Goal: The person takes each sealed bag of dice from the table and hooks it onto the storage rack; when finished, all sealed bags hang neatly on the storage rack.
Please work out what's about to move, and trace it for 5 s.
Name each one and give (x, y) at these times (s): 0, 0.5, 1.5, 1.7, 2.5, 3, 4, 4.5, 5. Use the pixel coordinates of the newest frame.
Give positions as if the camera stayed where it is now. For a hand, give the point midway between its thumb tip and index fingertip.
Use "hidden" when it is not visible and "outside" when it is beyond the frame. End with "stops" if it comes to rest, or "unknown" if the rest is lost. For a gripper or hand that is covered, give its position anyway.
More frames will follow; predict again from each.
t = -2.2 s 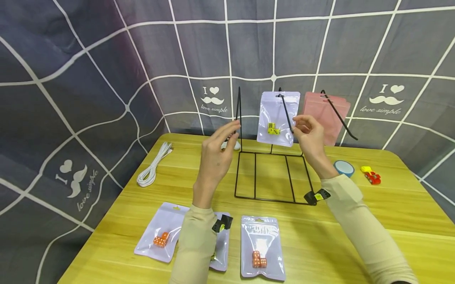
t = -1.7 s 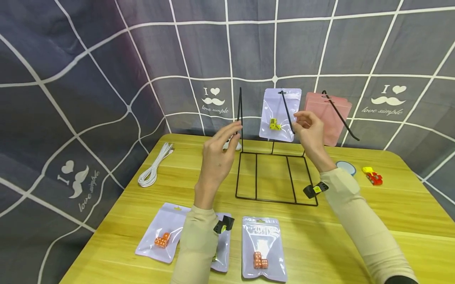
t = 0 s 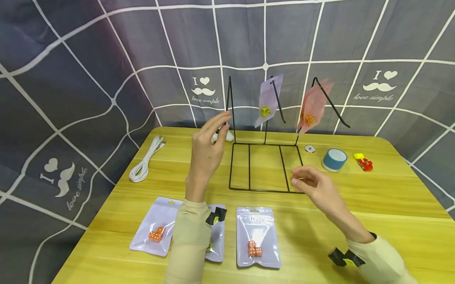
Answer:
lavender bag with orange dice: (257, 237) (257, 237) (256, 236) (256, 236) (260, 226) (266, 201) (282, 156) (282, 153) (278, 147)
right hand: (287, 177) (275, 213) (269, 231) (267, 233) (270, 228) (277, 208) (293, 168) (292, 164) (288, 158)

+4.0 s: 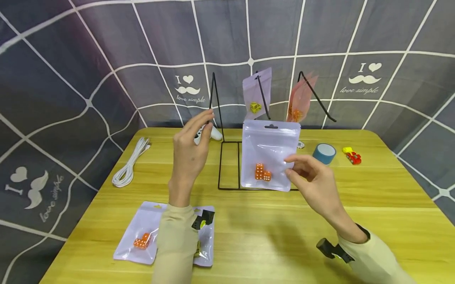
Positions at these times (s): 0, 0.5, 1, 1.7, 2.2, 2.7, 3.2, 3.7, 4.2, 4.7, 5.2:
lavender bag with orange dice: (269, 155) (269, 152) (265, 146) (260, 140) (258, 134) (257, 120) (254, 109) (254, 103) stops
left hand: (209, 119) (208, 119) (207, 119) (207, 120) (207, 121) (208, 121) (206, 120) (206, 120) (204, 123) (204, 121) (196, 132)
right hand: (281, 167) (280, 162) (276, 157) (271, 150) (267, 143) (267, 127) (263, 117) (262, 113) (271, 119) (316, 115) (314, 118)

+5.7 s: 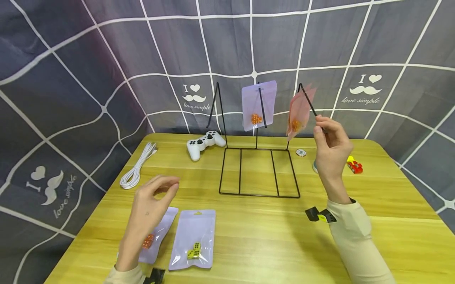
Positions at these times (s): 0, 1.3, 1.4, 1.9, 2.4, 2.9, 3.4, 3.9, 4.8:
lavender bag with orange dice: (158, 233) (149, 234) (149, 233) (150, 232) (171, 204) (203, 176) (206, 160) (205, 154) (211, 138)
left hand: (175, 183) (141, 223) (141, 225) (138, 224) (157, 199) (187, 175) (191, 163) (190, 156) (197, 139)

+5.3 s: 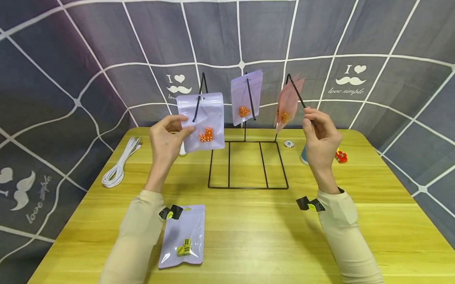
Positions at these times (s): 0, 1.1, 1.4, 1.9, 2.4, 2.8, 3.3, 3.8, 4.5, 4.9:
lavender bag with orange dice: (202, 121) (211, 105) (208, 102) (208, 99) (213, 96) stops
left hand: (186, 123) (193, 105) (191, 102) (190, 99) (177, 112) (168, 143) (180, 191) (171, 227) (172, 234) (171, 234)

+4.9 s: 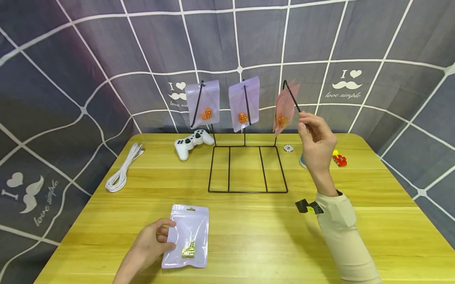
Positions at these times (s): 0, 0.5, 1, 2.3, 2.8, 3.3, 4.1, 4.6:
lavender bag with yellow dice: (186, 236) (188, 221) (189, 184) (196, 150) (197, 141) (198, 130) (201, 114) (202, 111)
left hand: (171, 235) (173, 221) (171, 189) (178, 156) (181, 146) (183, 135) (186, 118) (187, 116)

